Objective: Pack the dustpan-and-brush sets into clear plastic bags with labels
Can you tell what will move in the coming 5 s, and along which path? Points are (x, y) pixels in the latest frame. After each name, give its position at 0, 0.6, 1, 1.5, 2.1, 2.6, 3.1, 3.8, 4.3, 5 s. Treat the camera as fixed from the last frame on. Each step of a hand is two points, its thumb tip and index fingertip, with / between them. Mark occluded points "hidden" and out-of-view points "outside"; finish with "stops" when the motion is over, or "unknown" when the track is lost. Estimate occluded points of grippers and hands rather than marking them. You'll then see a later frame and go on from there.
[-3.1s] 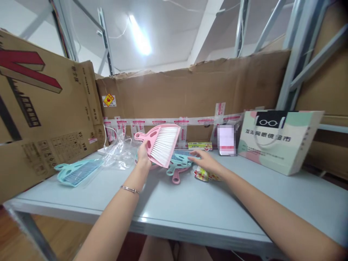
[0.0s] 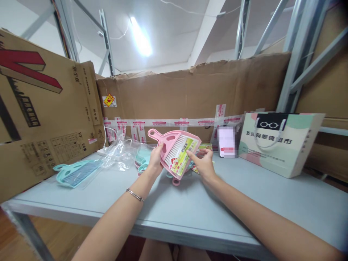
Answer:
pink dustpan-and-brush set: (177, 151) (180, 152) (187, 151) (187, 152) (183, 152) (182, 153) (183, 153) (182, 158) (198, 145) (183, 158)
yellow-green paper label: (184, 157) (188, 155) (193, 154) (193, 154) (193, 154) (191, 154) (193, 154) (188, 155) (209, 142) (193, 153)
clear plastic bag: hidden hidden hidden hidden hidden (152, 155) (155, 154) (159, 140) (154, 146) (164, 150)
left hand: (164, 140)/(169, 142) (181, 159)/(180, 149) (152, 146)/(153, 141) (142, 155)/(146, 153) (149, 154)/(148, 147) (153, 147)/(155, 147) (150, 156)/(151, 154) (151, 146)/(154, 147) (142, 142)/(144, 145) (154, 141)/(154, 132)
right hand: (188, 151)/(198, 151) (188, 151)/(190, 148) (192, 151)/(197, 148) (193, 151)/(198, 147) (192, 152)/(196, 148) (191, 152)/(194, 148) (192, 152)/(195, 148) (189, 154)/(191, 150) (206, 144)/(208, 140) (192, 154)/(190, 150)

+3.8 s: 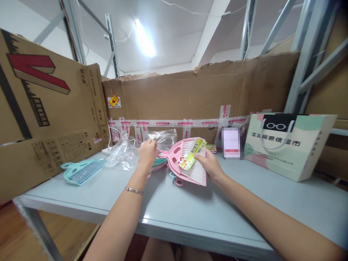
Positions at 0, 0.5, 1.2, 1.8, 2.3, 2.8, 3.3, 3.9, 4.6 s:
pink dustpan-and-brush set: (185, 159) (201, 146) (186, 159) (191, 149) (189, 149) (187, 148) (185, 154) (185, 157) (182, 153)
yellow-green paper label: (192, 155) (213, 143) (196, 154) (199, 152) (197, 155) (193, 159) (188, 158) (186, 161) (184, 155)
clear plastic bag: (162, 141) (157, 146) (167, 150) (176, 142) (178, 140) (178, 139) (182, 145) (185, 152) (182, 153)
left hand: (155, 146)/(157, 147) (145, 142)/(147, 145) (158, 141)/(158, 132) (189, 153)/(183, 148) (185, 157)/(178, 147) (181, 153)/(175, 145) (178, 152)/(177, 147) (176, 154)/(174, 151) (174, 155)/(170, 150)
right hand: (192, 154)/(194, 150) (210, 145)/(212, 141) (195, 155)/(193, 150) (197, 151)/(203, 149) (193, 155)/(200, 153) (192, 154)/(195, 150) unknown

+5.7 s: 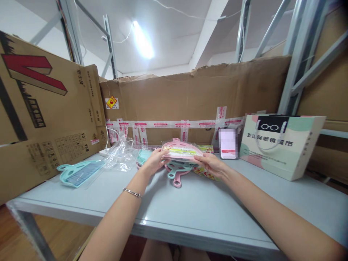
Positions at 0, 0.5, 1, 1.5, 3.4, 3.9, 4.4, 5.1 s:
pink dustpan-and-brush set: (181, 150) (182, 145) (180, 142) (179, 143) (229, 159) (265, 180) stops
yellow-green paper label: (182, 152) (182, 147) (180, 145) (178, 146) (232, 161) (270, 184) stops
clear plastic bag: (181, 150) (182, 145) (180, 142) (179, 144) (229, 159) (265, 181) stops
teal dustpan: (145, 157) (145, 157) (145, 157) (145, 157) (145, 157) (149, 156) (162, 148) (182, 156)
left hand: (171, 152)/(169, 150) (167, 146)/(167, 143) (173, 149)/(172, 150) (166, 147)/(166, 146) (157, 142)/(158, 143) (162, 156)/(164, 155) (157, 155)/(162, 154) (170, 149)/(172, 146)
right hand: (192, 158)/(191, 154) (195, 152)/(196, 152) (193, 151)/(196, 155) (187, 167)/(190, 142) (247, 155)/(245, 154) (291, 179)/(289, 181) (206, 145)/(204, 144) (195, 148)/(191, 148)

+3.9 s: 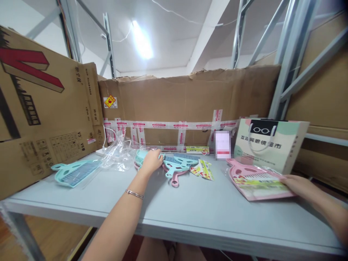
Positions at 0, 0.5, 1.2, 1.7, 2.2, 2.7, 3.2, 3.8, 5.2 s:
teal dustpan: (147, 156) (160, 148) (180, 157) (162, 143) (165, 148) (167, 150) (190, 168) (194, 173) (176, 169)
teal hand brush: (178, 162) (178, 162) (179, 161) (179, 160) (184, 164) (194, 155) (190, 166) (194, 170) (177, 167)
left hand: (160, 156)/(161, 155) (156, 155)/(160, 155) (168, 149)/(170, 147) (150, 142)/(152, 140) (154, 147)/(158, 142) (158, 147)/(161, 139) (184, 157)/(186, 150) (186, 160)/(188, 154) (170, 152)/(170, 154)
right hand: (278, 179)/(276, 180) (202, 146)/(201, 145) (192, 149)/(188, 149) (194, 159)/(190, 160) (195, 157)/(193, 156) (202, 141)/(199, 139) (190, 147)/(192, 143) (190, 151)/(188, 154) (204, 163)/(204, 161)

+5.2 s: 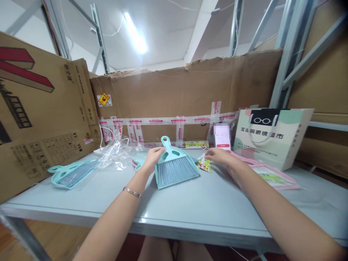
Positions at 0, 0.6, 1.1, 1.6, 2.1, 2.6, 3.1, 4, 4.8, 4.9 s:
teal dustpan: (174, 165) (172, 161) (174, 166) (175, 160) (175, 152) (184, 148) (184, 152) (179, 150) (181, 147) (181, 146)
teal hand brush: (173, 163) (171, 159) (171, 161) (173, 156) (173, 148) (182, 145) (181, 149) (177, 147) (179, 144) (179, 144)
yellow-green paper label: (205, 163) (203, 159) (175, 176) (178, 164) (176, 153) (186, 148) (187, 151) (183, 150) (182, 147) (183, 145)
clear plastic bag: hidden hidden hidden hidden (119, 154) (137, 153) (141, 139) (153, 140) (170, 141) (170, 139)
left hand: (167, 148)/(168, 150) (166, 150)/(166, 151) (171, 151)/(172, 154) (175, 163)/(175, 153) (174, 153)/(170, 143) (137, 160)/(138, 157) (137, 138)/(138, 136) (135, 132)/(147, 134) (176, 159)/(173, 145) (174, 159)/(172, 144)
right hand: (203, 157)/(204, 156) (204, 150)/(206, 152) (182, 171)/(175, 170) (188, 159)/(179, 152) (181, 154)/(184, 150) (190, 151)/(194, 147) (191, 152)/(191, 147) (189, 151)/(188, 146) stops

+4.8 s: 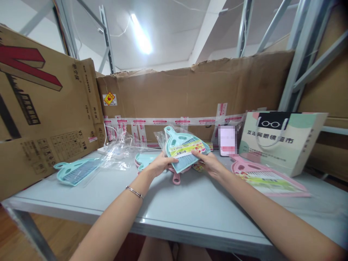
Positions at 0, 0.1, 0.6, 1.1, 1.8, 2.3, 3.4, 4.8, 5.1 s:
yellow-green paper label: (187, 149) (188, 147) (188, 148) (185, 149) (181, 146) stops
clear plastic bag: (175, 142) (175, 141) (179, 146) (179, 150) (177, 146) (179, 141) (182, 144) stops
left hand: (180, 161)/(177, 147) (178, 160)/(176, 146) (176, 159)/(174, 153) (174, 153)/(171, 153) (170, 156)/(169, 152) (169, 153)/(167, 154) (163, 152)/(165, 150) (163, 147)/(163, 151) (169, 150)/(164, 155)
right hand: (192, 151)/(194, 148) (193, 151)/(194, 147) (194, 151)/(194, 148) (194, 152)/(195, 153) (194, 157)/(194, 153) (193, 158)/(193, 147) (197, 147)/(200, 145) (200, 144)/(195, 140) (196, 152)/(197, 142)

